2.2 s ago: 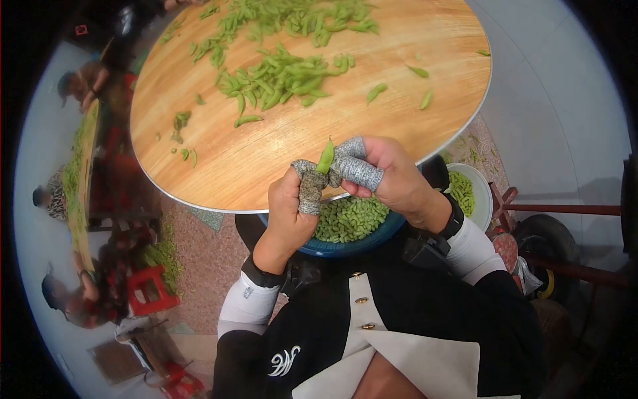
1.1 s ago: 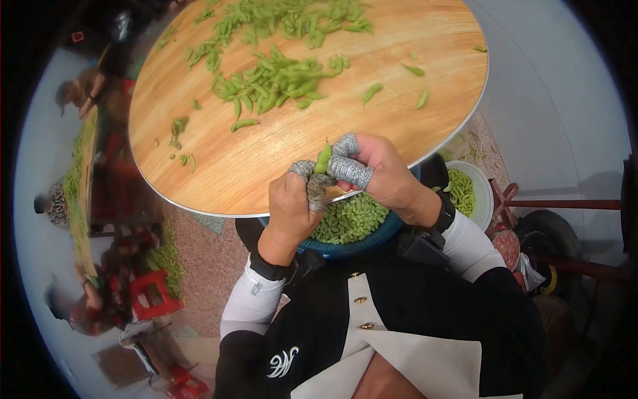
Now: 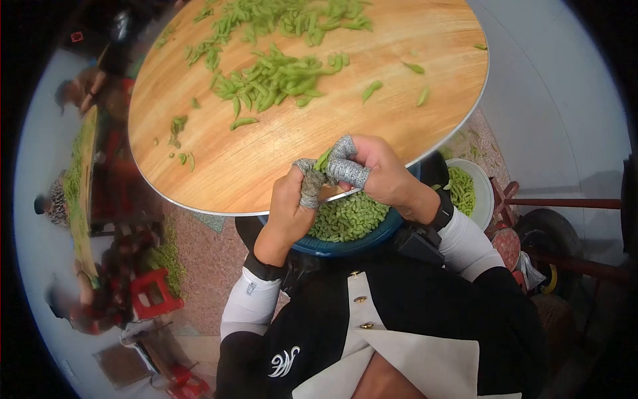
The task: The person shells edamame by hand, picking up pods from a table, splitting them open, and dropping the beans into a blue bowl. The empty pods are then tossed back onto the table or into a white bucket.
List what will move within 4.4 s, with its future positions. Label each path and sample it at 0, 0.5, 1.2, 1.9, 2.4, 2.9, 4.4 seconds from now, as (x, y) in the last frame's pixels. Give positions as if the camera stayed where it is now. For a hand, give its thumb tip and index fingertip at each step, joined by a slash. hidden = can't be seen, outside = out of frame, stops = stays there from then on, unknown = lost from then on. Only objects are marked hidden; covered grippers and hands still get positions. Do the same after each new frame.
left hand: (324, 180)/(319, 171) (308, 161)/(323, 177) (318, 173)/(325, 168) (319, 170)/(317, 159) (313, 175)/(318, 169) (307, 166)/(313, 162) (325, 184)/(321, 170)
right hand: (331, 169)/(329, 169) (338, 170)/(336, 170) (330, 172)/(327, 170) (331, 172)/(330, 171) (330, 175)/(327, 173) (331, 175)/(328, 173) (335, 183)/(331, 175)

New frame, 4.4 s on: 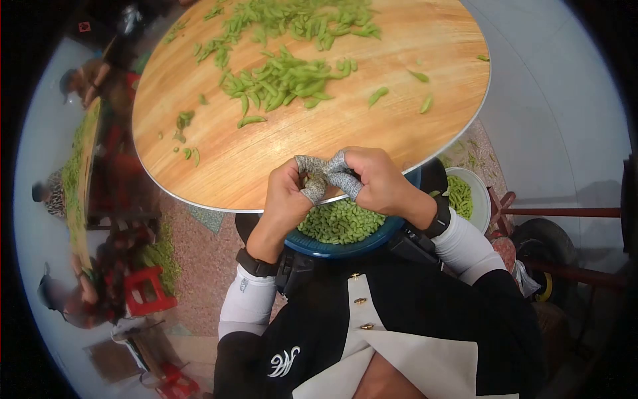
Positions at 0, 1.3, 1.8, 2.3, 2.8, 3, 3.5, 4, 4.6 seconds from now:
green edamame pod: hidden (320, 178) (336, 169) (440, 115) stops
green edamame pod: (252, 120) (252, 120) (252, 120) (252, 120) (256, 120) (263, 121) (314, 143) (330, 152) (330, 154)
left hand: (332, 182)/(329, 169) (326, 180)/(323, 170) (332, 180)/(333, 166) (335, 211)/(341, 198) (247, 129)/(250, 118) (262, 123)/(263, 116) (315, 152)/(305, 135) (319, 171)/(323, 179) (321, 173)/(325, 179)
right hand: (342, 182)/(338, 174) (331, 179)/(331, 176) (351, 158)/(343, 159) (468, 107)/(467, 93) (367, 105)/(365, 93) (371, 112)/(366, 98) (339, 140)/(330, 132) (347, 158)/(339, 163) (340, 155)/(336, 160)

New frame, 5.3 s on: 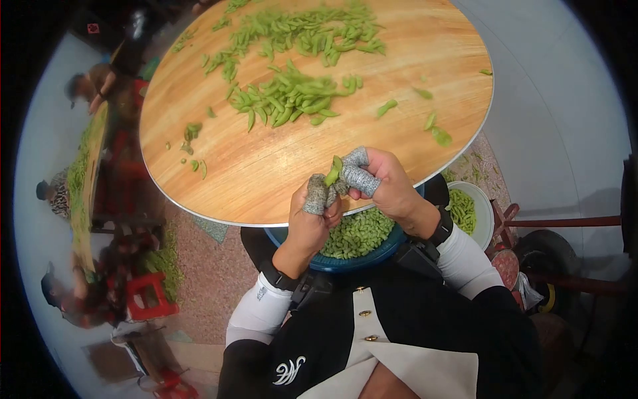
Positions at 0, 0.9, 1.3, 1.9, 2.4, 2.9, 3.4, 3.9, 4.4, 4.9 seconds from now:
green edamame pod: (334, 171) (335, 178) (335, 176) (328, 182) (335, 178) (449, 92) stops
green edamame pod: hidden hidden hidden hidden hidden (286, 115) (290, 130) (335, 176) (334, 164) (338, 167)
left hand: (315, 179)/(334, 193) (315, 174)/(332, 187) (329, 188)/(331, 184) (333, 182)/(339, 184) (328, 187)/(332, 180) (289, 123)/(283, 116) (294, 144)/(287, 127) (302, 161)/(310, 165) (330, 186)/(330, 184) (332, 190)/(331, 183)
right hand: (344, 174)/(343, 178) (348, 176)/(346, 179) (349, 175)/(349, 177) (343, 179)/(342, 177) (347, 171)/(346, 171) (417, 128)/(413, 123) (352, 172)/(343, 152) (358, 177)/(351, 164) (358, 174)/(346, 175) (352, 174)/(345, 177)

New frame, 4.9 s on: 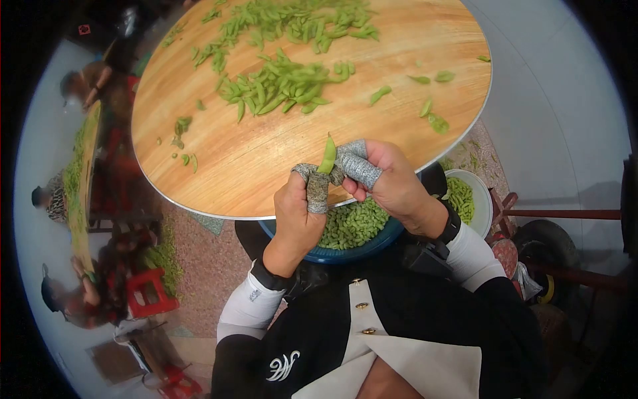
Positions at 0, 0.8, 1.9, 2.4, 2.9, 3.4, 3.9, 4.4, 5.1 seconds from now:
green edamame pod: (328, 157) (334, 161) (336, 170) (337, 164) (337, 168) (339, 174) (340, 176) (339, 174) hidden
left hand: (323, 181)/(321, 174) (326, 183)/(318, 176) (315, 168)/(340, 191) (341, 180)/(326, 179) (320, 164)/(326, 175) (328, 180)/(323, 184) (331, 184)/(329, 177) (329, 186)/(322, 179) (332, 180)/(333, 176)
right hand: (343, 163)/(335, 167) (345, 164)/(340, 166) (346, 173)/(339, 174) (346, 175)/(342, 180) (346, 174)/(345, 178) (353, 166)/(344, 168) (350, 171)/(346, 175) (347, 175)/(346, 177) (349, 186)/(348, 179)

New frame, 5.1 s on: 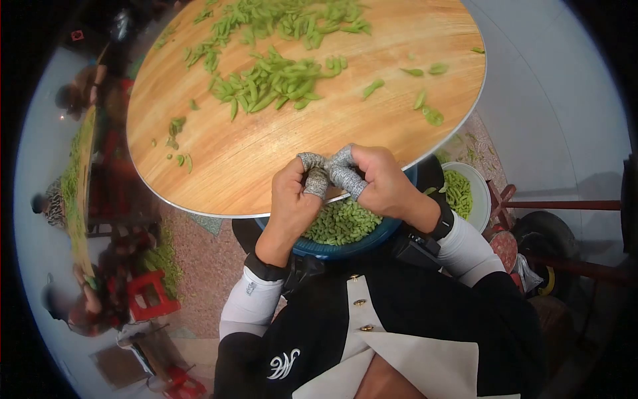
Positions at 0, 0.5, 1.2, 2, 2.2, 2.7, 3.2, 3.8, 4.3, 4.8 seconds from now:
green edamame pod: hidden hidden (317, 167) (334, 157) (333, 154) (335, 151) (331, 168) (341, 162) (351, 157) (345, 153)
left hand: (326, 175)/(326, 170) (325, 183)/(325, 171) (317, 167)/(324, 160) (321, 166)/(323, 158) (316, 161)/(320, 156) (302, 151)/(299, 141) (329, 165)/(326, 155) (313, 176)/(314, 168) (336, 173)/(341, 179) (335, 175)/(334, 172)
right hand: (343, 180)/(342, 173) (343, 172)/(345, 165) (331, 164)/(329, 165) (353, 145)/(344, 145) (356, 141)/(346, 141) (357, 139)/(347, 138) (342, 160)/(337, 163) (360, 148)/(354, 152) (373, 140)/(359, 141) (352, 161)/(339, 159)

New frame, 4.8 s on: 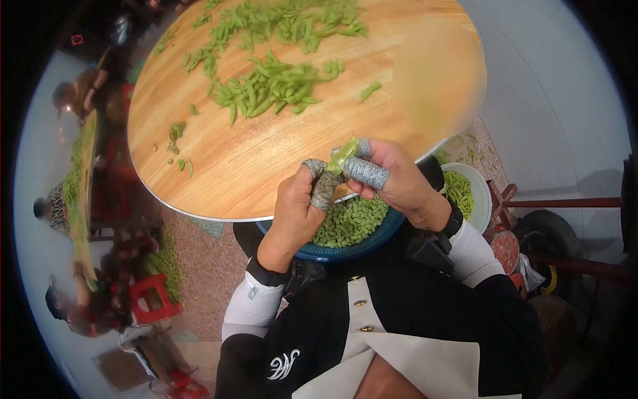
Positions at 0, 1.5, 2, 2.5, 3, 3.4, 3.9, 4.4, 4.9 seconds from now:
green edamame pod: (342, 157) (337, 162) (326, 150) (316, 152) (319, 144) (314, 145) (309, 146) (394, 110) (447, 97)
left hand: (332, 178)/(331, 175) (313, 177)/(326, 172) (304, 158)/(310, 162) (318, 163)/(313, 154) (323, 167)/(317, 161) (313, 166)/(311, 159) (322, 172)/(319, 163) (337, 215)/(340, 198) (318, 96)/(316, 85)
right hand: (348, 164)/(336, 163) (338, 174)/(331, 172) (334, 156)/(328, 156) (335, 163)/(328, 158) (333, 166)/(331, 168) (333, 167)/(331, 166) (334, 169)/(333, 165) (413, 127)/(410, 125) (363, 126)/(355, 119)

